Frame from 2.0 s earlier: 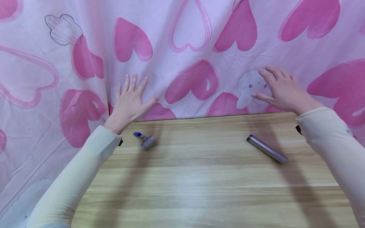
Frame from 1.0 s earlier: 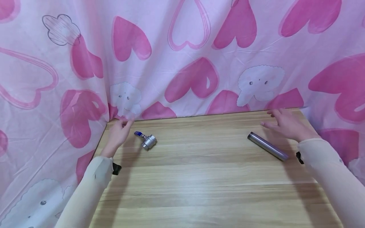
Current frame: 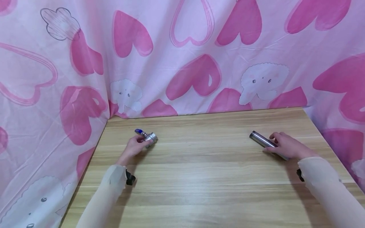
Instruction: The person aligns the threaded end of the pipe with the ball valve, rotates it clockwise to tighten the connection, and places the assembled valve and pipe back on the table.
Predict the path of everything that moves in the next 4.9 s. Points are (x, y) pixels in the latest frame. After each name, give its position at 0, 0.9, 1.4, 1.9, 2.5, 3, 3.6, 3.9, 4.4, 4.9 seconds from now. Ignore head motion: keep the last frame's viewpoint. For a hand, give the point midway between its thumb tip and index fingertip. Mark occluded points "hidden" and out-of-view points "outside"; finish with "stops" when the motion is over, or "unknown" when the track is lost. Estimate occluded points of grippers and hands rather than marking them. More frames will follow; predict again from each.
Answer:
metal ball valve with blue handle: (150, 139) (150, 137) (150, 138) (150, 139) (150, 139) (148, 138) (149, 131) (152, 130) (158, 129) (168, 130)
threaded steel pipe: (269, 145) (269, 145) (269, 144) (269, 143) (268, 142) (266, 137) (262, 131) (259, 127) (253, 126) (243, 127)
left hand: (148, 139) (151, 139) (151, 140) (152, 140) (152, 140) (150, 138) (152, 129) (156, 129) (162, 128) (173, 129)
right hand: (269, 145) (273, 152) (273, 152) (274, 149) (272, 145) (270, 141) (268, 137) (267, 134) (262, 130) (252, 130)

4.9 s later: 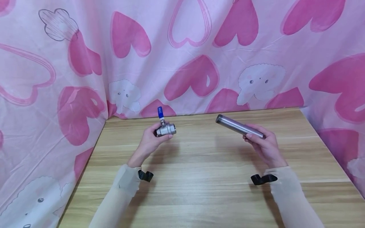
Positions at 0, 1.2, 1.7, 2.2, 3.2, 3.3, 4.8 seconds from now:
metal ball valve with blue handle: (166, 130) (179, 133) stops
threaded steel pipe: (240, 127) (219, 135) (217, 135) (215, 135) stops
left hand: (171, 129) (184, 133) (185, 134) stops
right hand: (249, 130) (228, 136) (225, 135) (224, 135) (222, 133) stops

